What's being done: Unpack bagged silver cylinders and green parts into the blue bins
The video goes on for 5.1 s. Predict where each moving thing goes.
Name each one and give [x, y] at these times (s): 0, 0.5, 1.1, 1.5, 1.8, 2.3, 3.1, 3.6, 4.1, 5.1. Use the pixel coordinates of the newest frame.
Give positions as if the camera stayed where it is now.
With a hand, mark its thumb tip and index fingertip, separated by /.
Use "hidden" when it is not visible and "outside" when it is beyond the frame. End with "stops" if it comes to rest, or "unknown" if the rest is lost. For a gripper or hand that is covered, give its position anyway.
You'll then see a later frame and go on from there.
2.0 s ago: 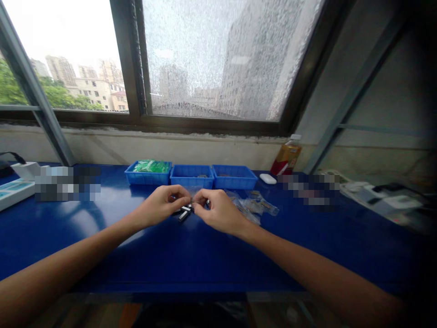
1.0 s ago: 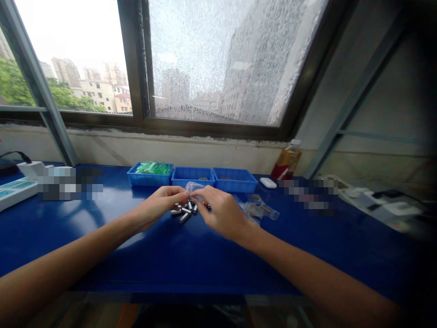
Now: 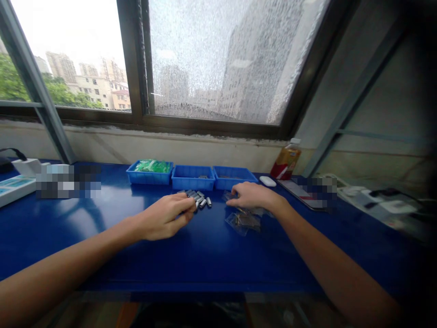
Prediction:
small clear plastic bag: hidden hidden [195, 198] [198, 187] [193, 194] [199, 194] [219, 213] stops
small clear plastic bag: hidden hidden hidden hidden hidden hidden [222, 196] [214, 184] [194, 192] [221, 198]
left hand: [188, 215]/[189, 222] [181, 219]/[204, 213] [195, 194]/[192, 195] [196, 199]/[196, 199] [186, 182]/[191, 197] [195, 201]/[195, 202] [195, 219]/[197, 215] [195, 213]/[198, 207] [193, 192]/[190, 199] [195, 214]/[200, 214]
right hand: [228, 199]/[234, 195] [219, 199]/[213, 192] [195, 207]/[194, 207] [200, 192]/[197, 198] [203, 194]/[193, 194] [198, 191]/[199, 202] [224, 198]/[219, 193] [219, 187]/[213, 178] [200, 202]/[195, 204] [218, 206]/[216, 193]

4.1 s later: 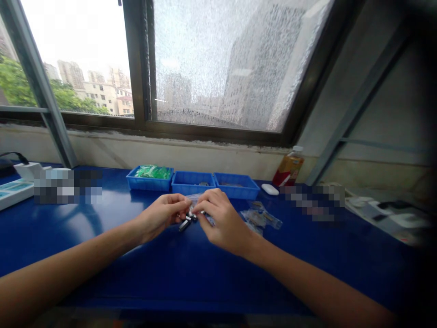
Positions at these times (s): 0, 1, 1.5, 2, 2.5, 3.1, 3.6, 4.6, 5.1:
small clear plastic bag: [194, 201] [221, 207] [205, 205] [193, 205] [196, 208] [193, 206] [194, 202] [195, 201] hidden
left hand: [193, 201]/[189, 208] [194, 224]/[199, 225] [195, 221]/[199, 212] [192, 204]/[190, 207] [194, 210]/[194, 211] [188, 214]/[194, 215] [187, 203]/[188, 204] [194, 201]/[194, 204] [190, 221]/[189, 228]
right hand: [200, 212]/[195, 214] [218, 216]/[216, 202] [213, 213]/[206, 200] [197, 210]/[195, 209] [201, 208]/[198, 211] [199, 213]/[198, 216] [203, 199]/[196, 207] [196, 206]/[197, 193] [243, 182]/[251, 188]

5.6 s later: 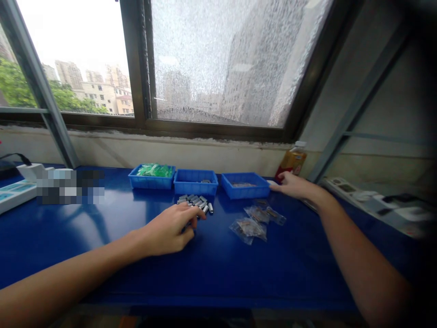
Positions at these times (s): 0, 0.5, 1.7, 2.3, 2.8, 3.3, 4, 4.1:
small clear plastic bag: [262, 206] [261, 205] [198, 207] [196, 205] [195, 203] [199, 200] [205, 197] [212, 182]
left hand: [188, 229]/[206, 221] [194, 224]/[201, 222] [197, 204]/[195, 202] [186, 206]/[194, 206] [193, 199]/[191, 203] [195, 197]/[195, 213] [195, 209]/[203, 207] [195, 212]/[203, 208]
right hand: [268, 184]/[274, 179] [260, 205]/[268, 203] [202, 203]/[201, 207] [202, 207]/[201, 208] [199, 211]/[197, 205] [206, 200]/[204, 204] [207, 194]/[206, 205] [217, 184]/[214, 187]

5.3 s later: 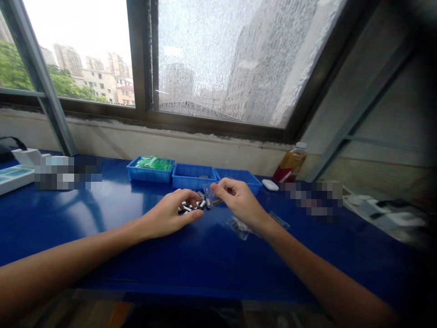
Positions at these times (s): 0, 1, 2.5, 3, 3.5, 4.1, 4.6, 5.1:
small clear plastic bag: [210, 194] [199, 196] [199, 213] [228, 172] hidden hidden hidden hidden
small clear plastic bag: hidden hidden hidden [238, 227] [238, 227] [230, 221] [231, 218] [208, 196]
left hand: [201, 212]/[201, 204] [196, 203]/[193, 209] [199, 196]/[198, 205] [196, 201]/[196, 194] [195, 211]/[197, 210] [196, 216]/[198, 216] [197, 219]/[200, 218] [201, 213]/[200, 211]
right hand: [212, 184]/[219, 197] [204, 204]/[201, 206] [210, 201]/[199, 201] [232, 174]/[230, 175] [257, 181]/[258, 188] [223, 210]/[228, 209] [231, 227]/[223, 218] [209, 191]/[217, 200]

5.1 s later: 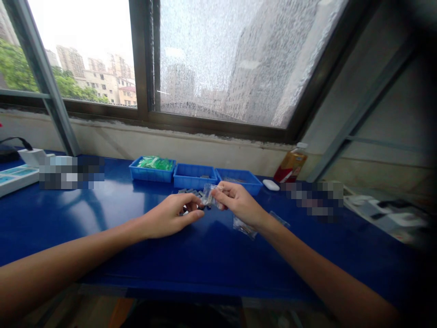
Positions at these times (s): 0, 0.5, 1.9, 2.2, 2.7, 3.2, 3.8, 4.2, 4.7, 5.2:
small clear plastic bag: [210, 195] [200, 201] [201, 204] [199, 206] [201, 203] [201, 204] [221, 168] hidden hidden hidden
small clear plastic bag: hidden hidden hidden hidden hidden hidden [238, 207] [238, 206] [210, 184] [201, 196]
left hand: [202, 212]/[201, 210] [197, 203]/[195, 207] [194, 210]/[194, 216] [193, 211]/[193, 216] [200, 208]/[194, 213] [201, 194]/[194, 207] [193, 208]/[198, 200] [194, 216]/[197, 211] [201, 198]/[203, 209] [191, 196]/[197, 198]
right hand: [210, 191]/[218, 200] [203, 203]/[206, 206] [204, 205]/[205, 210] [204, 210]/[202, 213] [203, 206]/[204, 211] [206, 204]/[198, 199] [224, 169]/[221, 167] [240, 209]/[238, 202] [221, 186]/[216, 187] [206, 192]/[205, 208]

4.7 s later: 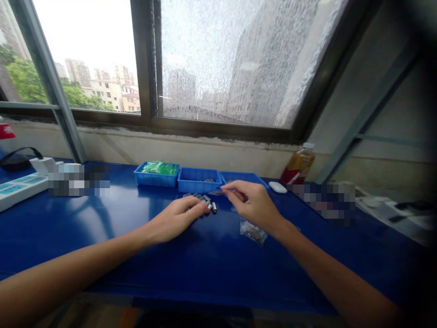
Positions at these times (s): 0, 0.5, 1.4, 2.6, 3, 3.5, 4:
small clear plastic bag: [215, 191] [206, 203] [207, 193] [206, 201] stops
left hand: [206, 204]/[209, 216] [196, 202]/[202, 205] [202, 198]/[199, 201] [201, 200]/[201, 200] [200, 200]/[203, 201] [203, 202]/[203, 209] [204, 206]/[201, 210]
right hand: [227, 192]/[221, 192] [211, 198]/[211, 215] [214, 199]/[212, 195] [211, 206]/[210, 209] [214, 204]/[215, 213] [217, 204]/[216, 211] [208, 211]/[207, 211]

